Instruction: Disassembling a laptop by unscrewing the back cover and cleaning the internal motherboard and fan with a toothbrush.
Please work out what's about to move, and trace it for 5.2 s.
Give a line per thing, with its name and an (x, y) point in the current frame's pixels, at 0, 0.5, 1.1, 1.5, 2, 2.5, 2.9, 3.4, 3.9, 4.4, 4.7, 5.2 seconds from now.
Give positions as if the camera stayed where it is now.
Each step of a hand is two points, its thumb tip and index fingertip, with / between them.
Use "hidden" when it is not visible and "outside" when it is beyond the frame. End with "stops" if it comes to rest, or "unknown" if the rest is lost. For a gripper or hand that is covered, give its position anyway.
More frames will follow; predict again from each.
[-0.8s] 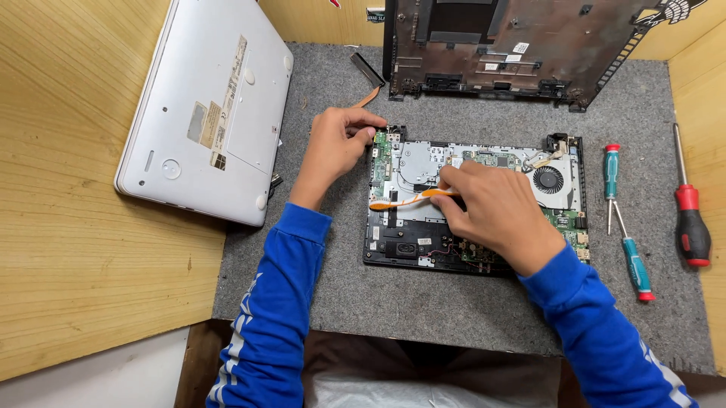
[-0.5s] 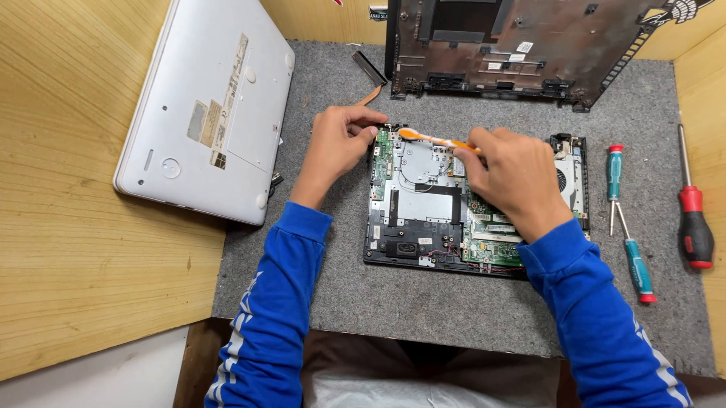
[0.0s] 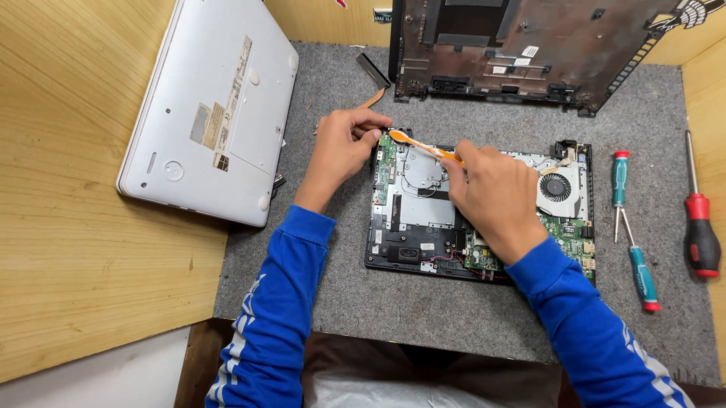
orange and white toothbrush: (449, 158) (456, 175) (538, 236) (571, 275) (628, 262) (598, 238) (604, 246) (616, 247) (597, 223) (562, 229) (575, 211) (560, 227)
left hand: (377, 132)/(389, 121) (387, 116)/(395, 112) (451, 176)/(462, 163) (427, 145)/(436, 129) (414, 140)/(418, 130) (416, 139)/(418, 132) (414, 141)/(414, 133) (414, 136)/(418, 126) (414, 136)/(416, 129) stops
right hand: (449, 160)/(464, 166) (464, 179)/(459, 170) (539, 245)/(545, 241) (568, 287)/(575, 278) (621, 269)/(630, 270) (587, 234)/(602, 242) (591, 244)/(612, 264) (613, 258)/(619, 261) (604, 229)/(605, 223) (560, 244)/(570, 230) (576, 225)/(585, 213) (559, 239)/(562, 233)

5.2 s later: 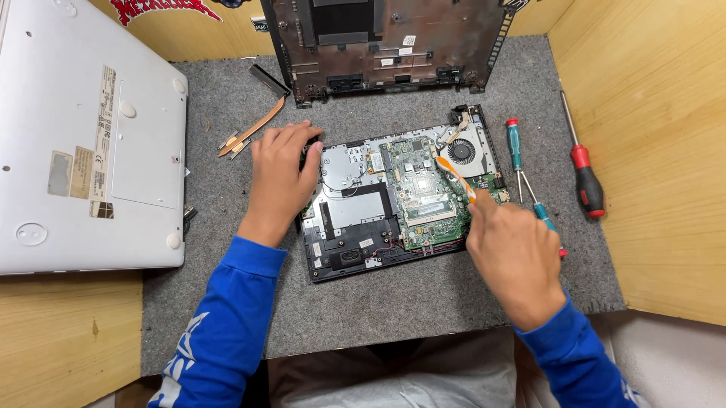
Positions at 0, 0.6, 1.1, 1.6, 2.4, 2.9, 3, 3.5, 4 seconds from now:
orange and white toothbrush: (473, 196) (477, 200) (507, 155) (522, 155) stops
small teal screwdriver with red cap: (516, 159) (516, 159) (516, 159) (516, 159) (516, 159) (516, 159) (537, 156) (541, 139) (405, 111)
left hand: (319, 144)/(321, 135) (312, 145)/(321, 136) (334, 150)/(328, 132) (344, 159)/(333, 136) (358, 161)/(358, 145) (362, 165)/(362, 155) (361, 167)/(361, 155) (362, 167)/(362, 155) (329, 174)/(363, 159)
right hand: (474, 207)/(476, 201) (478, 212)/(472, 193) (500, 170)/(505, 147) (451, 144)/(448, 149) (545, 127)/(550, 116) (520, 130)/(534, 127) (525, 125)/(538, 120) (521, 111)/(537, 113) (407, 91)/(422, 83)

